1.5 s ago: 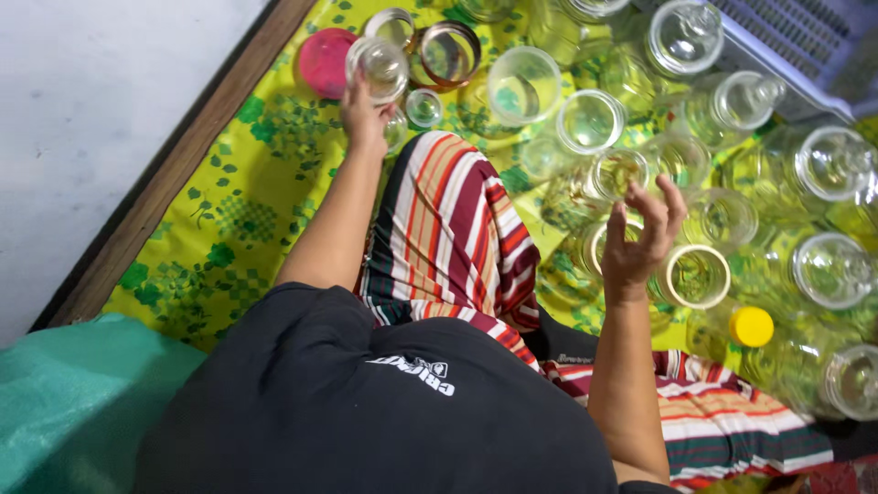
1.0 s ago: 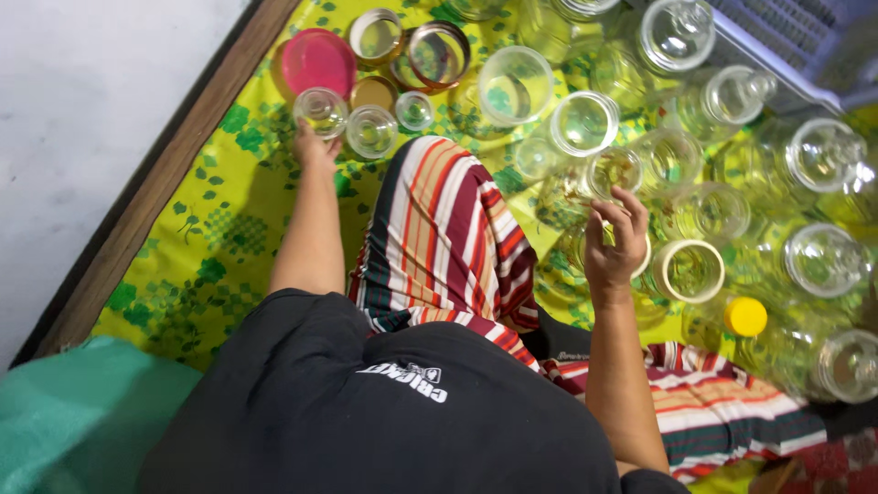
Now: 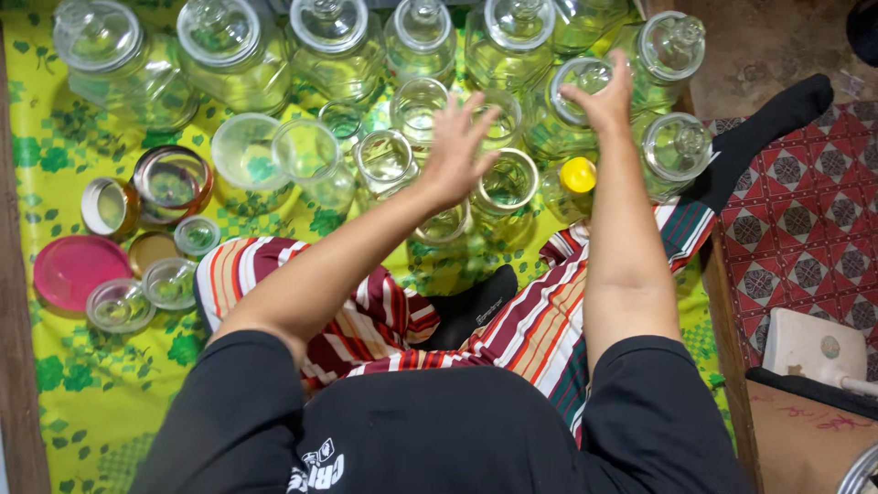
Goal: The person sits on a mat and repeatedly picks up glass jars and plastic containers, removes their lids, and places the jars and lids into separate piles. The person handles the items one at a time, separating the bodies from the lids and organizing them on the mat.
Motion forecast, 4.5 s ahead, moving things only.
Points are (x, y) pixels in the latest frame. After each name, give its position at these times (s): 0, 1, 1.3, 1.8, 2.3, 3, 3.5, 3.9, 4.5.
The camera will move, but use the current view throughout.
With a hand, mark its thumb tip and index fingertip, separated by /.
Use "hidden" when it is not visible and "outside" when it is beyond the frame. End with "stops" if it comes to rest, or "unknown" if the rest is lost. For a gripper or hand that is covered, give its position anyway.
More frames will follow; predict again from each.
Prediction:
knobbed glass lid: (583, 91) (618, 61) (591, 94) (328, 233) (97, 250) (121, 231) (72, 273) stops
left hand: (496, 156)/(494, 109) (542, 134)/(532, 108) (524, 105)/(530, 97) (325, 243)/(331, 214) (95, 266)/(104, 253) (122, 240)/(133, 232) (125, 193)/(108, 204) (339, 159)/(296, 111) (491, 231)/(496, 180)
right hand: (560, 90)/(617, 47) (631, 50)/(632, 51) (635, 89)/(596, 72) (334, 263)/(344, 192) (315, 273)/(298, 249) (315, 283)/(305, 263) (361, 255)/(356, 239) (558, 196)/(565, 184) (550, 194)/(577, 164)

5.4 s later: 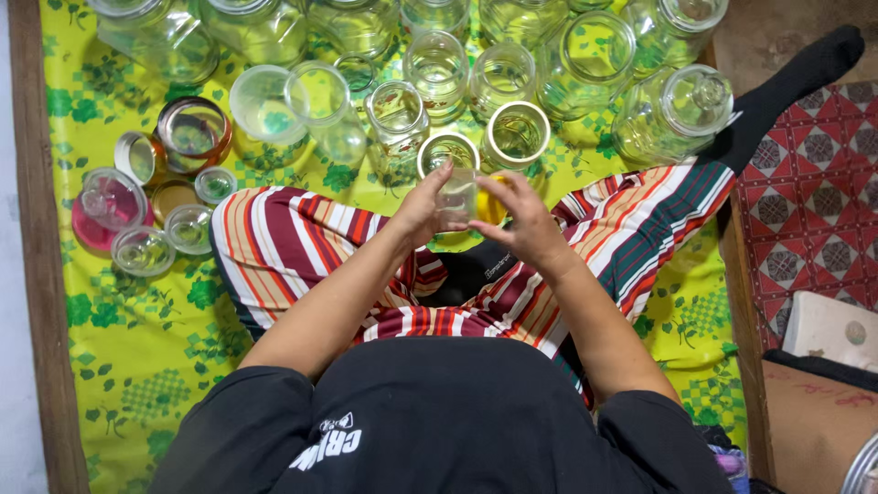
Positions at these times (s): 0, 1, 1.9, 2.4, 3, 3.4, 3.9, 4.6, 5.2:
yellow plastic lid: (497, 198) (472, 191) (443, 222) (402, 201) (212, 188) (193, 187) (198, 192) stops
small clear jar: (460, 196) (436, 187) (428, 171) (389, 142) (634, 130) (604, 156) (590, 156) stops
knobbed glass lid: (697, 100) (697, 100) (697, 100) (697, 100) (697, 100) (697, 100) (697, 100) (719, 115) (724, 117)
left hand: (446, 162)/(461, 171) (420, 166)/(425, 160) (373, 159)/(418, 152) (395, 201)/(397, 177) (187, 176)/(192, 164) (180, 161)/(160, 148) (453, 150)/(458, 131) (643, 178)/(663, 148) (654, 178)/(674, 138)
right hand: (472, 228)/(478, 178) (453, 216)/(471, 153) (441, 228)/(438, 191) (395, 225)/(406, 178) (620, 153)/(632, 152) (596, 164)/(611, 164) (667, 126)/(694, 111) (708, 105)/(753, 94) (717, 107)/(756, 104)

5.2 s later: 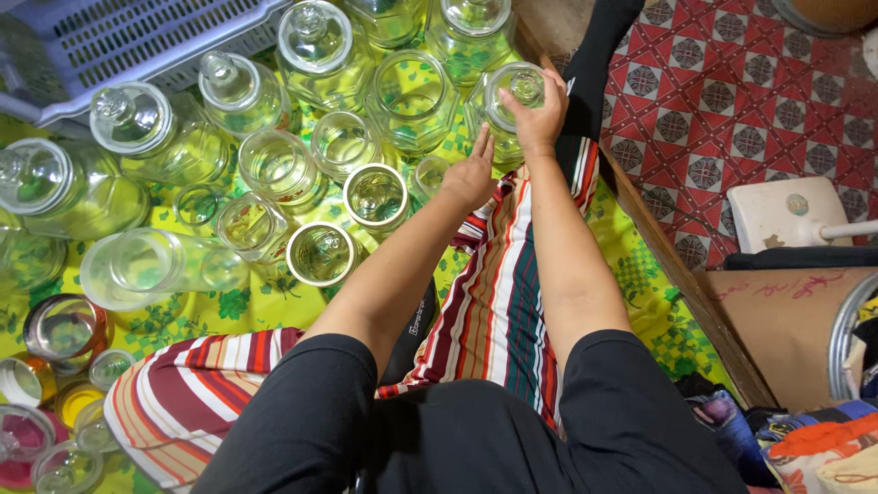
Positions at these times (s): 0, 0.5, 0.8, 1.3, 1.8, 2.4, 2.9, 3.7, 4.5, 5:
knobbed glass lid: (519, 95) (517, 96) (567, 88) (541, 110) (253, 233) outside (53, 370) (44, 379) (23, 377) (23, 377)
left hand: (488, 182)/(487, 136) (491, 192)/(486, 137) (494, 194)/(489, 138) (480, 136)/(486, 122) (217, 267)/(226, 239) outside (18, 379)/(22, 375) outside/(6, 399) (233, 204)/(203, 168) (323, 126)/(281, 88)
right hand: (501, 93)/(534, 72) (502, 94)/(535, 75) (585, 84)/(583, 78) (568, 114)/(569, 103) (261, 285)/(261, 218) (216, 414)/(201, 406) (266, 453)/(253, 422) (264, 456)/(249, 426) (309, 188)/(310, 177) (285, 61)/outside

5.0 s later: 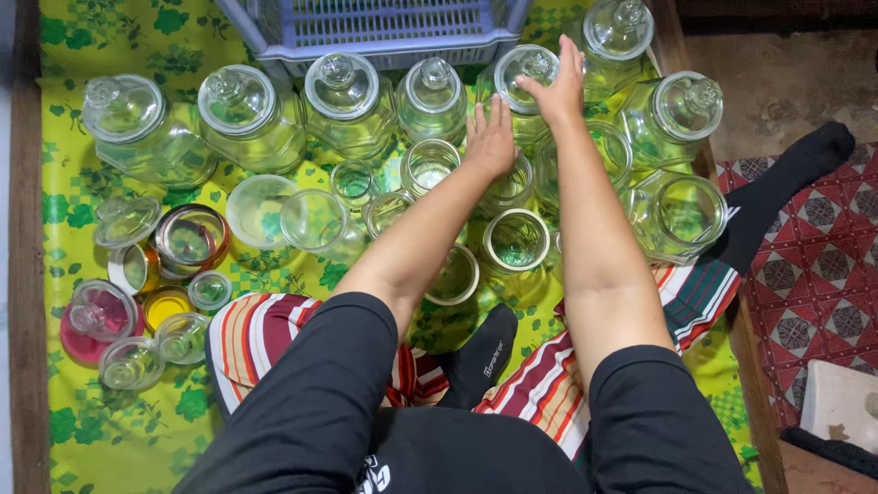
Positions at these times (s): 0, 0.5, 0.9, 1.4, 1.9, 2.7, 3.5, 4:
knobbed glass lid: (528, 77) (557, 69) (560, 136) (307, 271) (201, 286) (227, 283) stops
red-rimmed metal lid: (191, 239) (191, 239) (191, 239) (191, 239) (191, 239) (166, 271) (134, 277) (134, 277)
knobbed glass lid: (236, 99) (236, 99) (236, 99) (236, 99) (236, 99) (236, 99) (244, 143) (208, 172)
left hand: (517, 148)/(501, 102) (527, 169)/(502, 117) (499, 147)/(507, 136) (281, 300)/(273, 265) (190, 293)/(172, 284) (214, 256)/(191, 241) (276, 208)/(234, 182) (211, 200)/(221, 195)
right hand: (521, 83)/(565, 37) (558, 59)/(572, 50) (588, 141)/(580, 128) (300, 317)/(291, 277) (327, 336)/(312, 319) (285, 259)/(275, 245) (227, 166)/(211, 126) (190, 198)/(183, 157)

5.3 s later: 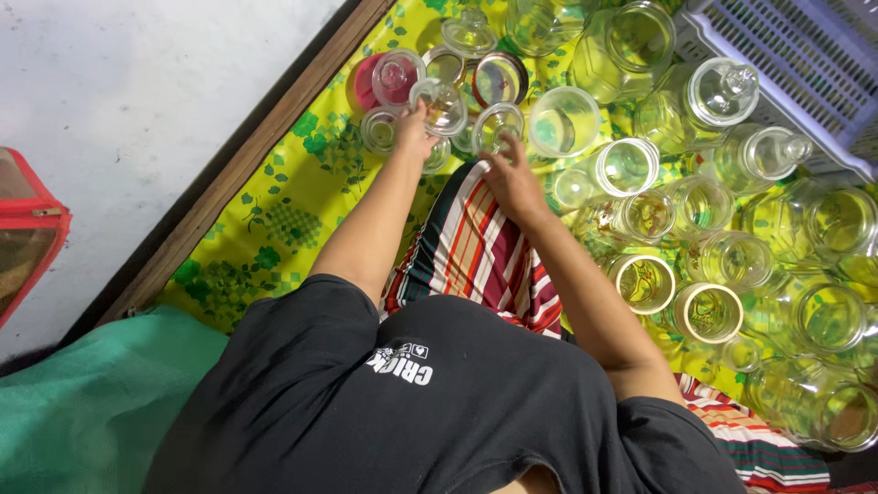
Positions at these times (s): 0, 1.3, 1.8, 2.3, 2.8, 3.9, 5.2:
knobbed glass lid: outside outside outside outside (525, 7) (468, 85) (463, 79)
knobbed glass lid: (723, 92) (723, 92) (723, 92) (723, 92) (723, 92) (723, 92) (699, 87)
left hand: (422, 99)/(421, 99) (535, 3)/outside (542, 12)/outside (534, 18)/outside (500, 11)/(503, 7) (450, 84)/(436, 67) (637, 128)/(649, 101)
right hand: (485, 175)/(480, 153) (559, 3)/outside outside outside (518, 28)/outside (496, 191)/(494, 174) (683, 80)/(733, 69)

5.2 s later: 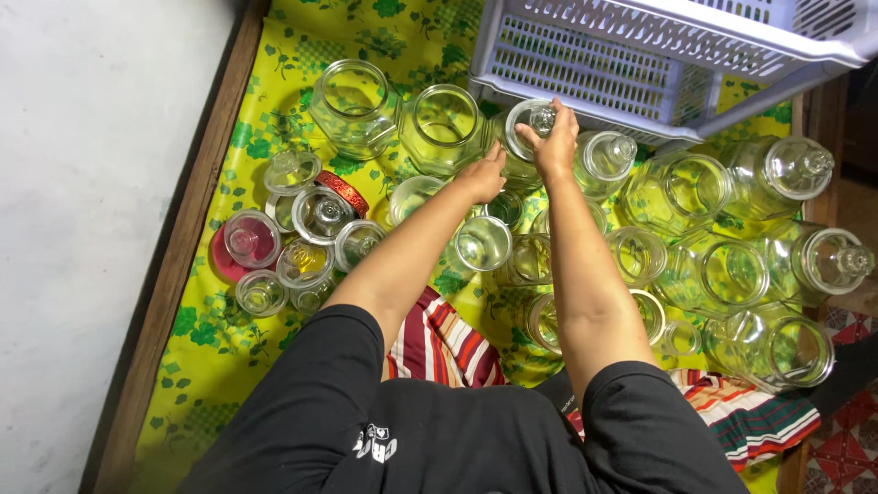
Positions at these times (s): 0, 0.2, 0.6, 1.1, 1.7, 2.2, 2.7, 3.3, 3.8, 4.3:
knobbed glass lid: (535, 128) (541, 126) (572, 149) (392, 238) (282, 206) (280, 205) stops
small knobbed glass lid: (609, 154) (609, 154) (609, 154) (609, 154) (609, 154) (609, 154) (609, 154) (617, 158) (630, 164) (407, 245)
left hand: (502, 181)/(502, 151) (504, 184)/(502, 156) (504, 167)/(505, 150) (369, 246)/(363, 219) (262, 219)/(270, 214) (280, 219)/(272, 212) (404, 204)/(367, 168) (531, 274)/(542, 233) (538, 260)/(538, 225) (397, 250)/(388, 217)
right hand: (517, 130)/(554, 104) (528, 127)/(561, 106) (604, 144)/(585, 130) (397, 275)/(405, 229) (373, 336)/(366, 309) (367, 341)/(361, 320) (548, 224)/(545, 208) (604, 154)/(638, 144) (646, 155)/(659, 158) (387, 272)/(402, 238)

